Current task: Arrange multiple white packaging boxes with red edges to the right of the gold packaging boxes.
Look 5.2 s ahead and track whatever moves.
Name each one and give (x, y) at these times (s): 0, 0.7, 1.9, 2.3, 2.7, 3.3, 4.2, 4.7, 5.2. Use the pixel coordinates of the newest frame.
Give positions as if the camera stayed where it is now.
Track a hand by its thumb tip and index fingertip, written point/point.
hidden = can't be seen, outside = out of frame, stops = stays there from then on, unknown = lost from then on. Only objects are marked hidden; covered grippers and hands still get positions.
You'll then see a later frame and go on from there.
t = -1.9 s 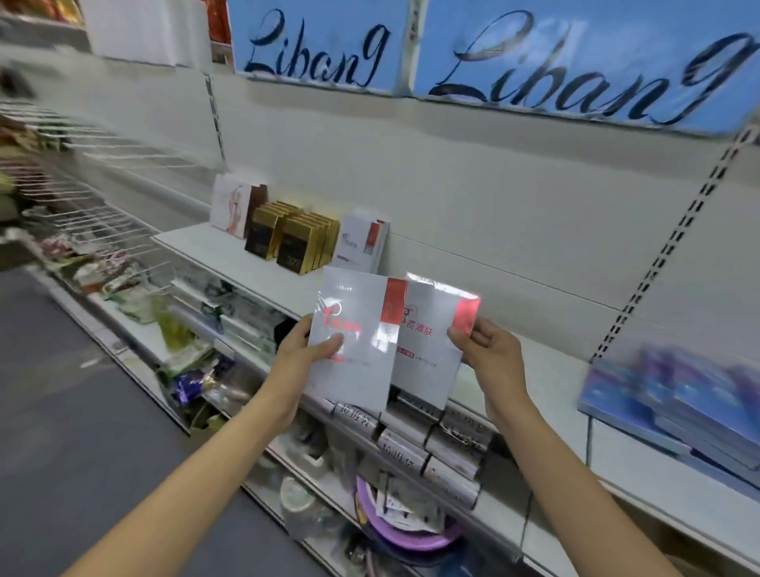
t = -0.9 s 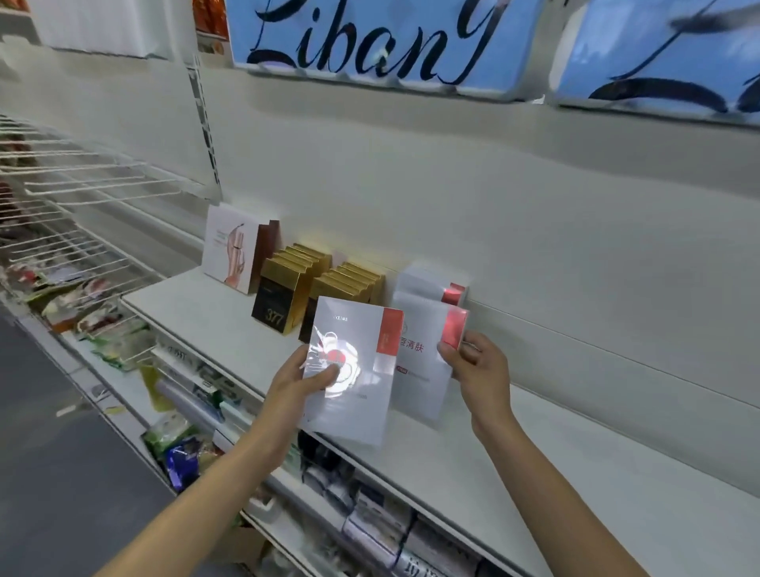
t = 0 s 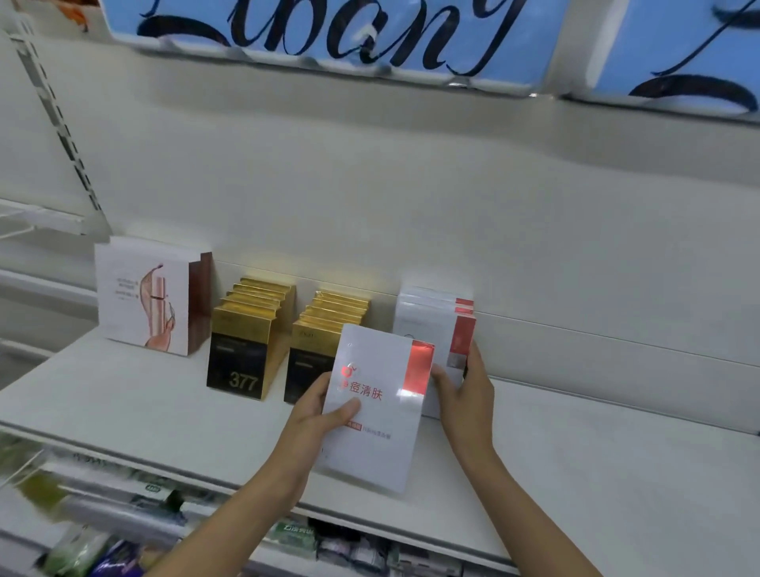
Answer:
white box with red edge: (433, 355) (434, 314) (434, 314) (434, 314) (434, 314) hidden hidden hidden hidden
white box with red edge: (375, 408) (432, 410) (427, 372) (433, 352) stops
left hand: (362, 404)/(356, 378) (416, 404)/(402, 372) (408, 368)/(391, 328) (468, 370)/(475, 338) (701, 522)/(709, 471) outside outside outside outside
right hand: (430, 360)/(458, 329) (438, 412)/(450, 389) (436, 375)/(457, 343) (525, 407)/(537, 372) (751, 554)/outside outside outside outside outside

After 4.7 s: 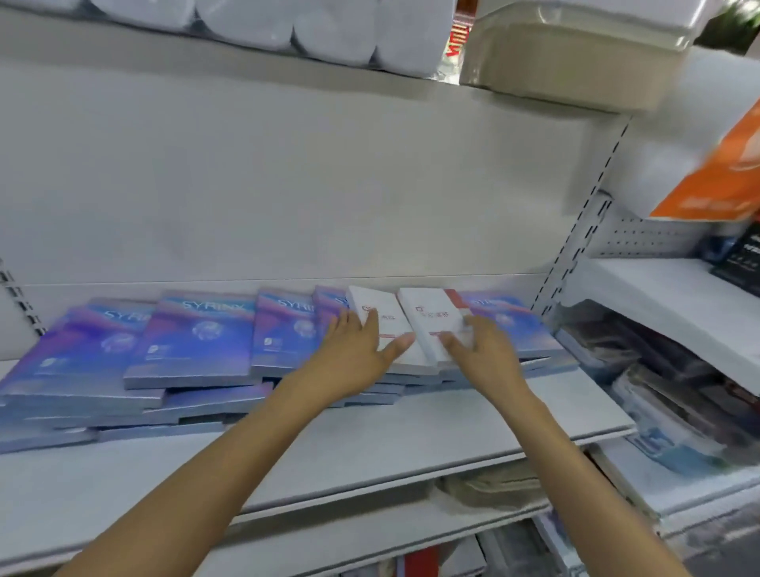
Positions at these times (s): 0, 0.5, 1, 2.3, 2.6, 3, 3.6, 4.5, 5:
white box with red edge: (437, 321) (405, 305) (323, 302) hidden outside outside outside outside outside
white box with red edge: (386, 327) (409, 358) (260, 338) hidden hidden hidden hidden outside outside
left hand: (407, 338)/(372, 308) (406, 318)/(398, 312) (290, 345)/(262, 315) unknown
right hand: (442, 332)/(456, 323) (419, 317)/(426, 308) (330, 312)/(336, 293) unknown

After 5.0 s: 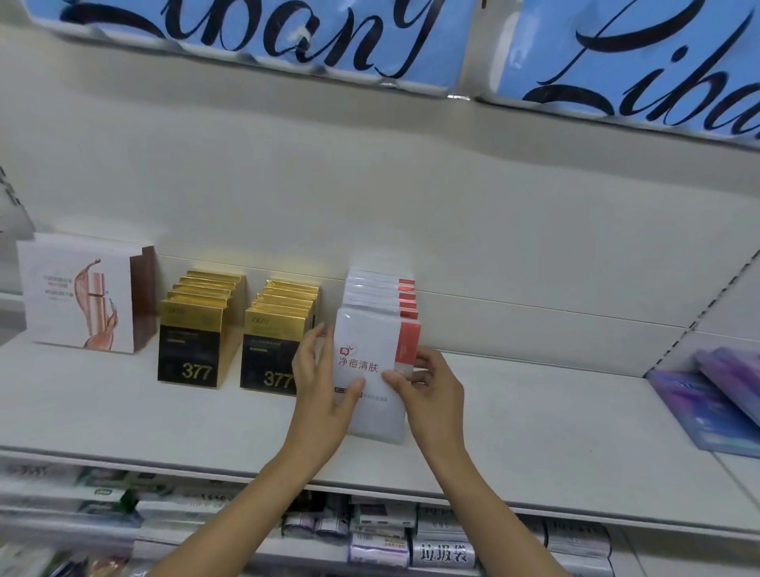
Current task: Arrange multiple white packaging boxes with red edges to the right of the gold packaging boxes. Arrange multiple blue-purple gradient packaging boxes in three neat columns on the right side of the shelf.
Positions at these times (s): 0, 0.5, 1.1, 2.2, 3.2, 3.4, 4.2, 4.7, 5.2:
blue-purple SYRINX box: outside outside outside outside outside outside (736, 401) (544, 370) (465, 336)
blue-purple SYRINX box: outside outside outside outside outside outside outside (668, 377) (626, 369)
left hand: (364, 374)/(335, 325) (359, 365)/(347, 334) (383, 369)/(377, 323) outside outside outside outside (555, 361)/(544, 354) (459, 330)/(455, 330)
right hand: (386, 372)/(404, 352) (386, 367)/(405, 331) (440, 384)/(452, 346) outside outside outside outside (686, 366)/(671, 351) (642, 362)/(632, 348)

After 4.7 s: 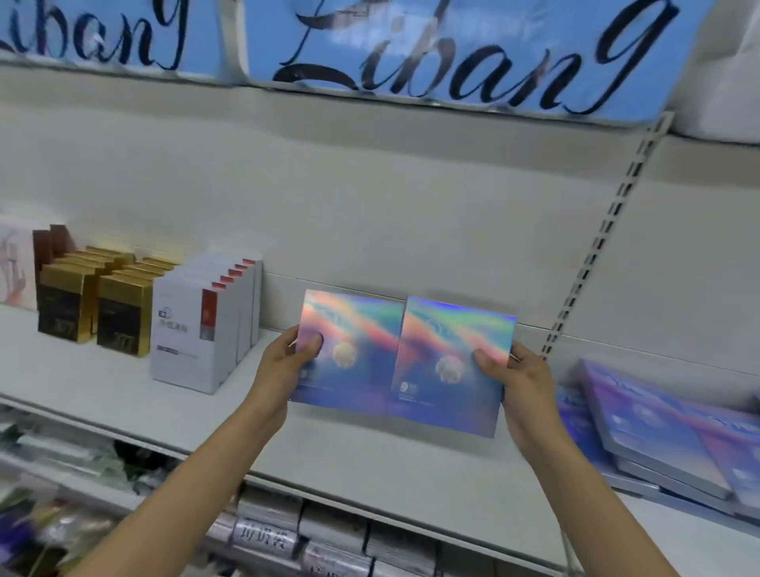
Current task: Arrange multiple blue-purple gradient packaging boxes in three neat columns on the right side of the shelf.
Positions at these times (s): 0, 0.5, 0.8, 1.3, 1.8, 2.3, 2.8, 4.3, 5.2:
blue-purple SYRINX box: (347, 352) (324, 323) (321, 322) (323, 324) (313, 320) stops
blue-purple SYRINX box: (451, 366) (430, 366) (433, 372) (425, 351) (418, 349) (402, 334) stops
blue-purple SYRINX box: (653, 426) (653, 426) (653, 426) (653, 426) (653, 426) (653, 426) (662, 425) (403, 337) (401, 360)
blue-purple SYRINX box: (730, 450) (730, 450) (730, 450) (730, 450) (730, 450) (730, 450) (728, 447) (505, 370) (523, 370)
left hand: (324, 336)/(329, 332) (297, 312)/(303, 313) (300, 318)/(297, 313) (299, 321)/(296, 316) (307, 337)/(291, 296) (583, 408)/(570, 383) (649, 428)/(625, 415) (379, 341)/(376, 327) (377, 359)/(371, 344)
right hand: (476, 358)/(476, 342) (438, 351)/(444, 338) (441, 359)/(449, 347) (434, 334)/(441, 329) (441, 339)/(454, 331) (657, 430)/(661, 396) outside (543, 359)/(533, 349) (549, 356)/(550, 344)

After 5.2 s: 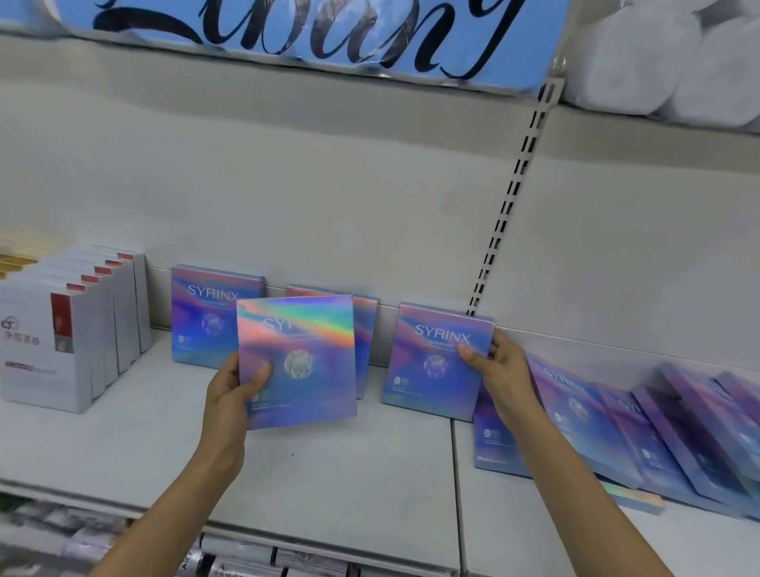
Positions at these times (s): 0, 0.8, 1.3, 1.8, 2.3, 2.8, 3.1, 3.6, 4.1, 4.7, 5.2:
blue-purple SYRINX box: (297, 362) (326, 378) (451, 415) (441, 432) (330, 399) (190, 341) (213, 343) (216, 331) stops
blue-purple SYRINX box: (582, 416) (582, 416) (569, 420) (573, 429) (510, 363) (338, 360) (318, 366) (324, 370) (314, 381) (326, 358) (326, 352)
left hand: (266, 364)/(264, 346) (296, 375)/(302, 367) (431, 409)/(428, 400) (415, 434)/(421, 421) (296, 402)/(310, 392) (147, 332)/(159, 322) (191, 348)/(169, 321) (194, 336)/(170, 294) (193, 340)/(175, 304) stops
right hand: (459, 346)/(463, 333) (477, 363)/(488, 342) (576, 436)/(615, 432) (587, 441)/(606, 420) (546, 388)/(537, 368) (359, 367)/(372, 351) (335, 374)/(358, 359) (345, 378)/(360, 361) (325, 383)/(357, 372) (336, 371)/(367, 347) (331, 360)/(367, 335)

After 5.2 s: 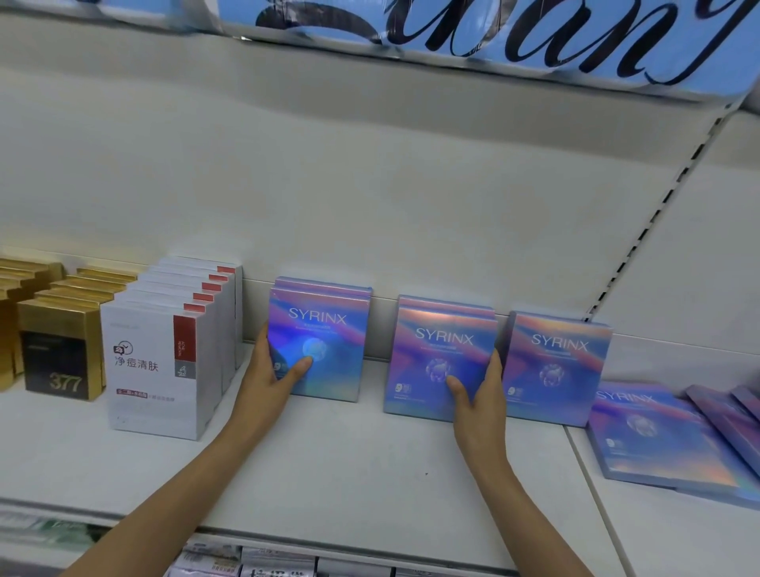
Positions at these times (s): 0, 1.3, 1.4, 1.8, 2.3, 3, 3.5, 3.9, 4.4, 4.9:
blue-purple SYRINX box: (318, 345) (344, 352) stops
blue-purple SYRINX box: (655, 433) (655, 433) (655, 433) (655, 433) (695, 436) (716, 441) (749, 459) (720, 495) (546, 471) (483, 461)
blue-purple SYRINX box: (729, 428) (729, 428) (729, 428) (729, 428) (729, 424) (725, 421) (743, 468) (697, 469) (621, 424) (551, 389)
left hand: (312, 356)/(284, 322) (685, 515)/(687, 468) (722, 524)/(700, 469) (676, 469)/(648, 431) (680, 441)/(640, 404) (716, 411)/(700, 408) outside/(741, 428) (725, 485)/(710, 455) (529, 476)/(518, 453) (457, 446)/(450, 424)
right hand: (453, 374)/(484, 346) outside outside outside outside outside outside outside (708, 430)/(709, 408) (608, 389)/(616, 375)

